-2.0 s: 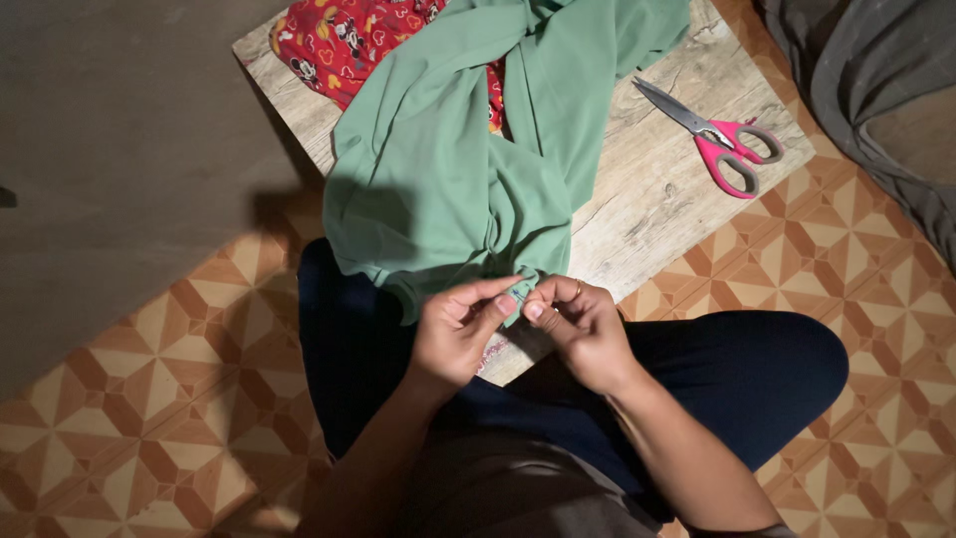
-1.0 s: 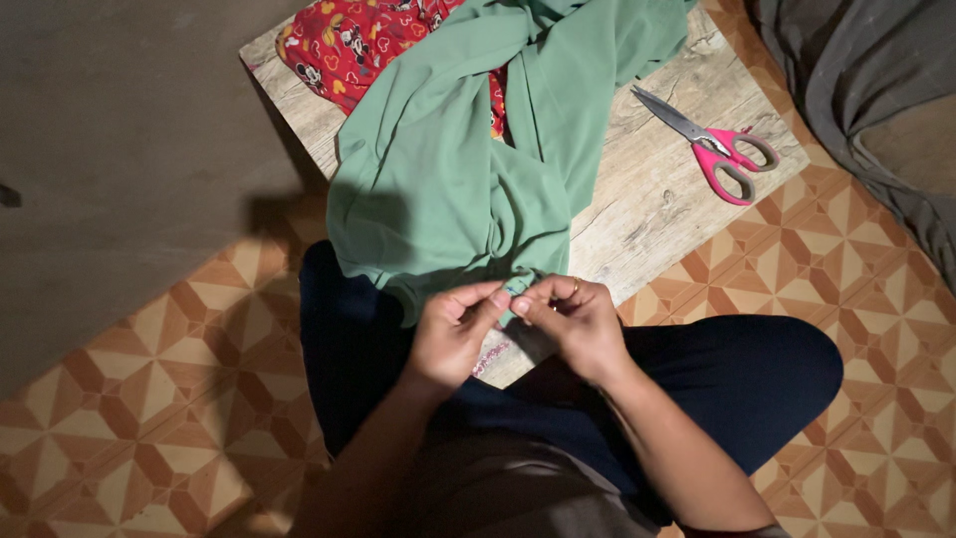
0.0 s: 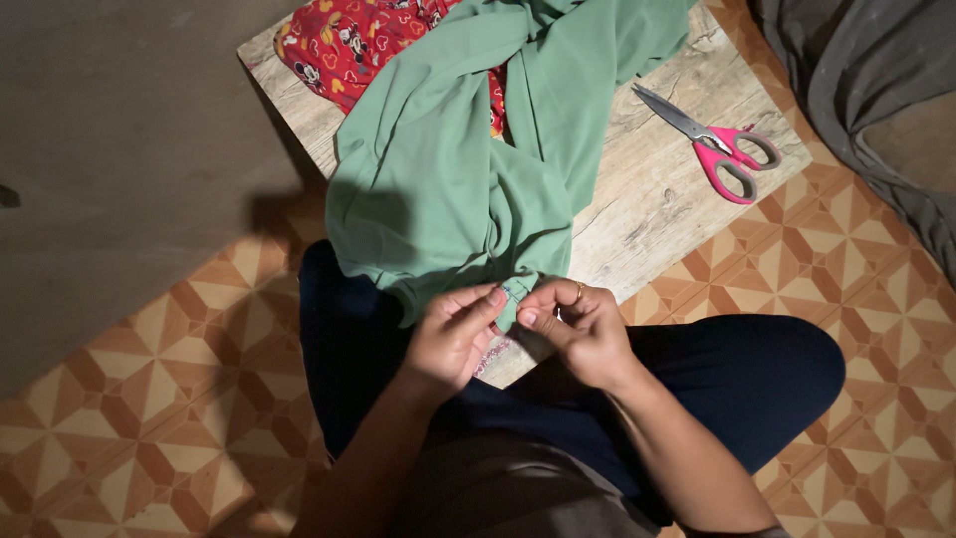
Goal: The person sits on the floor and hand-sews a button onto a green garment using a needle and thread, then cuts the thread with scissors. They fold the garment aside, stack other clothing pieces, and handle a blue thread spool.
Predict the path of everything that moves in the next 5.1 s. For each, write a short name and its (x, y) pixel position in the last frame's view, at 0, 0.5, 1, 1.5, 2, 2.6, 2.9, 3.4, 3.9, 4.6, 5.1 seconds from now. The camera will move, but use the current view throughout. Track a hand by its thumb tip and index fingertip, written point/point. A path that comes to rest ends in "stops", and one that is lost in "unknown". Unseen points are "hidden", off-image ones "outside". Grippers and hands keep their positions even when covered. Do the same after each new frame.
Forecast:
sewing needle with thread: (517, 303) (517, 301) (517, 299) (517, 297) (524, 287) (534, 275) (528, 282) (519, 293) (531, 310) hidden hidden
left hand: (495, 294)/(517, 288) (505, 297)/(517, 278) (496, 293)/(510, 276) (498, 293)/(512, 281) (498, 294)/(501, 258) (494, 287)/(505, 277) (500, 291)/(512, 276) (500, 293)/(513, 278) (505, 296)/(516, 278) (515, 301)/(518, 289) (519, 308)/(522, 296)
right hand: (525, 315)/(523, 315) (525, 315)/(523, 317) (518, 312)/(515, 301) (525, 312)/(524, 312) (527, 309)/(523, 309) (556, 284)/(548, 276) (546, 311)/(535, 301) (529, 311)/(527, 303) (540, 301)/(533, 301) (531, 306)/(524, 291) (524, 309)/(529, 296)

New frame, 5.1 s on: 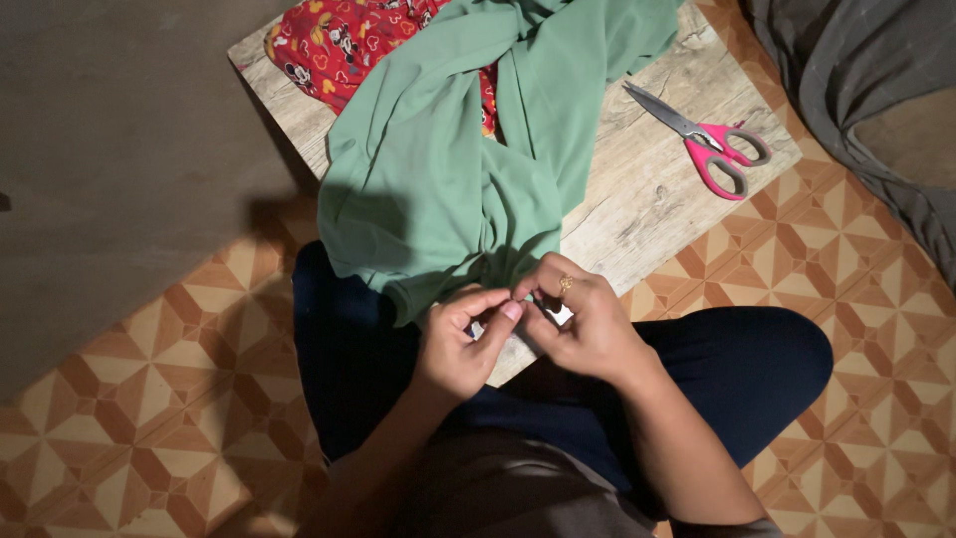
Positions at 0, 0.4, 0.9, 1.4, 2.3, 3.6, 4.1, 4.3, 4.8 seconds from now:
sewing needle with thread: hidden (529, 291) hidden hidden (515, 306) (514, 290) (521, 292) (523, 293) (545, 276)
left hand: (514, 310)/(517, 298) (506, 304)/(518, 290) (508, 309)/(517, 293) (508, 305)/(515, 285) (494, 297)/(508, 283) (512, 309)/(516, 301) (513, 310)/(513, 304) (519, 310)/(518, 302) (509, 305)/(507, 295)
right hand: (519, 311)/(524, 298) (543, 306)/(543, 294) (534, 304)/(519, 293) (554, 315)/(543, 301) (527, 320)/(524, 312) (528, 298)/(524, 289) (515, 289)/(517, 293) (523, 277)/(520, 283) (521, 286)/(515, 283)

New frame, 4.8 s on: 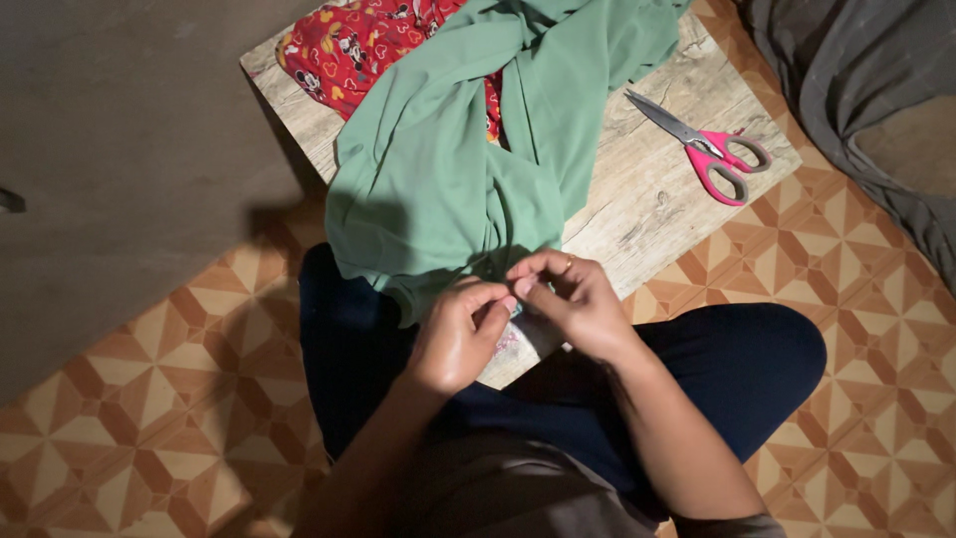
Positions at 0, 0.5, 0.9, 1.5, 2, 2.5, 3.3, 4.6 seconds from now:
sewing needle with thread: (546, 276) (570, 258) (591, 242) (593, 228) (600, 215) (602, 219) (605, 226) hidden
left hand: (510, 304)/(509, 295) (522, 323)/(526, 316) (506, 295)/(511, 270) (516, 297)/(515, 284) (509, 294)/(493, 256) (522, 288)/(516, 287) (513, 281)/(514, 294) (518, 284)/(510, 293)
right hand: (522, 286)/(516, 282) (546, 258)/(541, 261) (574, 237)/(568, 234) (583, 213)/(579, 214) (590, 197)/(584, 200) (575, 219)/(563, 221) (595, 206)/(583, 210) (610, 203)/(599, 207)

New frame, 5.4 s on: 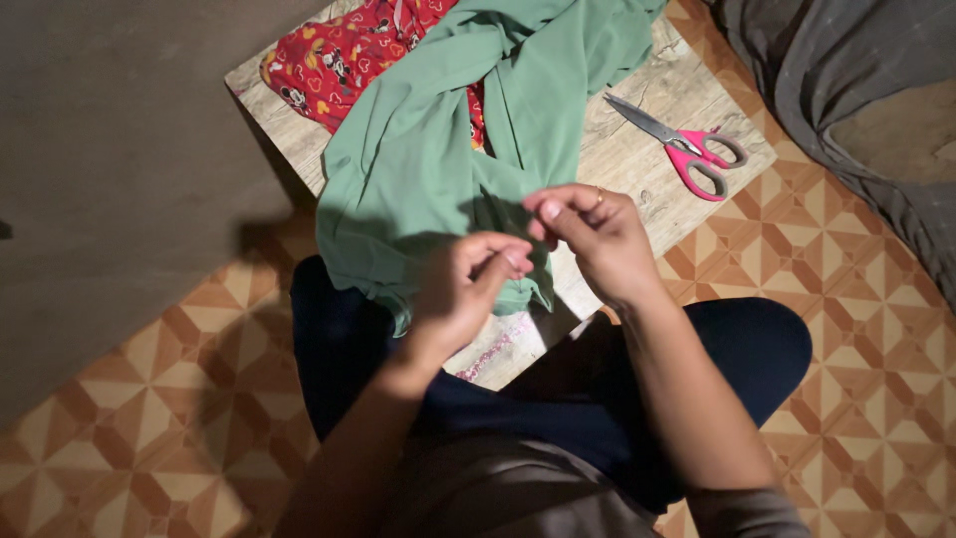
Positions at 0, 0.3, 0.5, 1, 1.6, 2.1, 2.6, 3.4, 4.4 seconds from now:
pink-handled scissors: (680, 145) (680, 145) (679, 137) (663, 134) (666, 161) (620, 277) (615, 295) (626, 269) (659, 177)
sewing needle with thread: (530, 239) (518, 250) (510, 257) (490, 274) (491, 263) (496, 237) (504, 246) (522, 220) hidden
left hand: (522, 248)/(532, 240) (488, 249)/(498, 249) (476, 253)/(486, 256) (470, 255)/(481, 259) (472, 245)/(481, 248) (488, 227)/(494, 221) (503, 229)/(504, 226) (517, 216)/(517, 208) (507, 211)/(506, 204)
right hand: (546, 206)/(529, 205) (637, 163)/(632, 149) (687, 169)/(697, 160) (672, 184)/(714, 139) (678, 216)/(693, 194) (638, 312)/(645, 293) (647, 326)/(659, 278) (654, 291)/(667, 260) (665, 216)/(691, 209)

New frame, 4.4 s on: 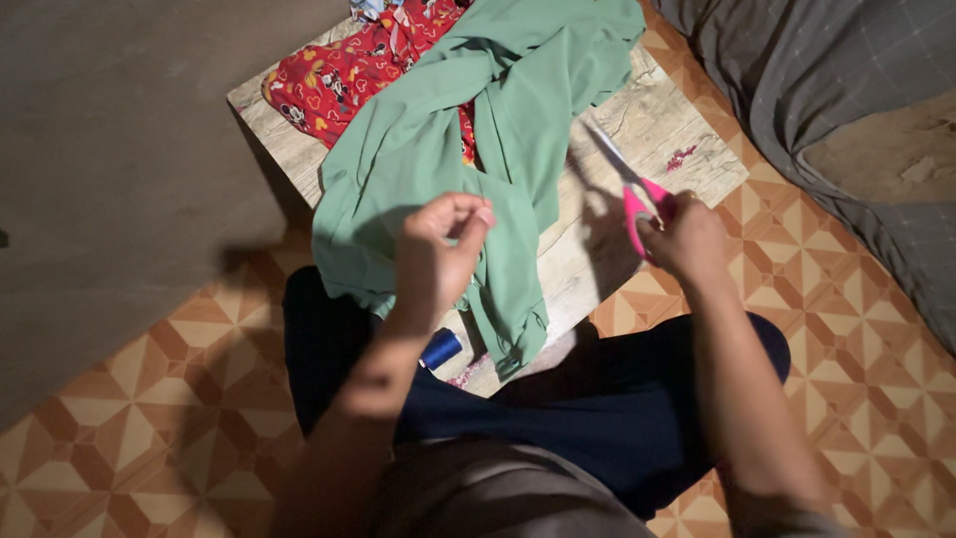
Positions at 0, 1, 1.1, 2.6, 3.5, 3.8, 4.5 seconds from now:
pink-handled scissors: (632, 181) (631, 195) (632, 195) (637, 208) stops
left hand: (489, 213)/(489, 207) (573, 238)/(568, 235) (564, 233)/(565, 222) (475, 314)/(473, 306) (481, 289)/(484, 286) (489, 279)/(494, 289) (480, 284)/(490, 287)
right hand: (641, 220)/(665, 214) (635, 217)/(652, 213) (636, 218)/(652, 212) (514, 302)/(514, 299) (518, 303)/(513, 277) (529, 287)/(525, 276) (507, 292)/(505, 294)

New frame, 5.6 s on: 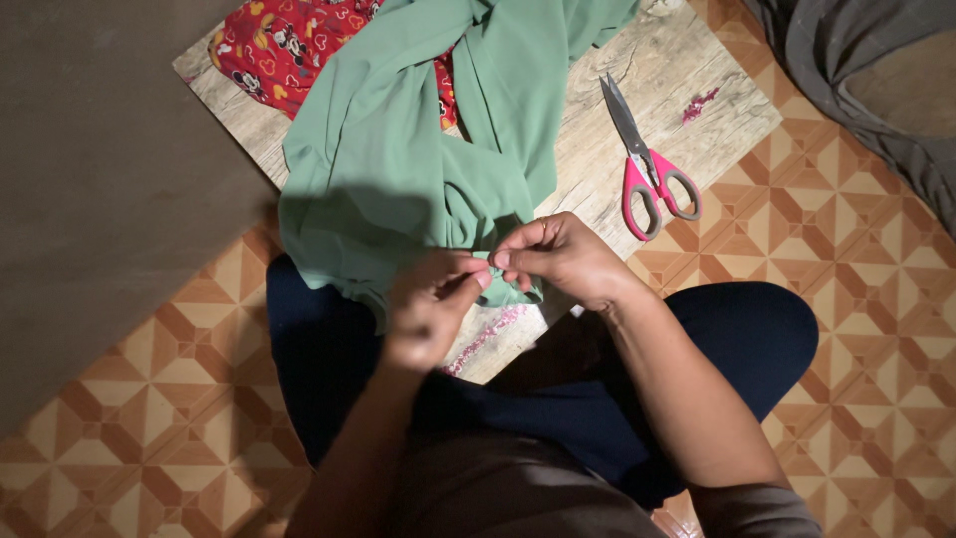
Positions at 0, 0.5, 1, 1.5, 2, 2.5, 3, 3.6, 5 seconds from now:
left hand: (481, 279)/(480, 270) (477, 277)/(498, 260) (475, 249)/(478, 238) (478, 263)/(483, 255) (476, 268)/(477, 249) (470, 269)/(464, 246) (476, 265)/(471, 259) stops

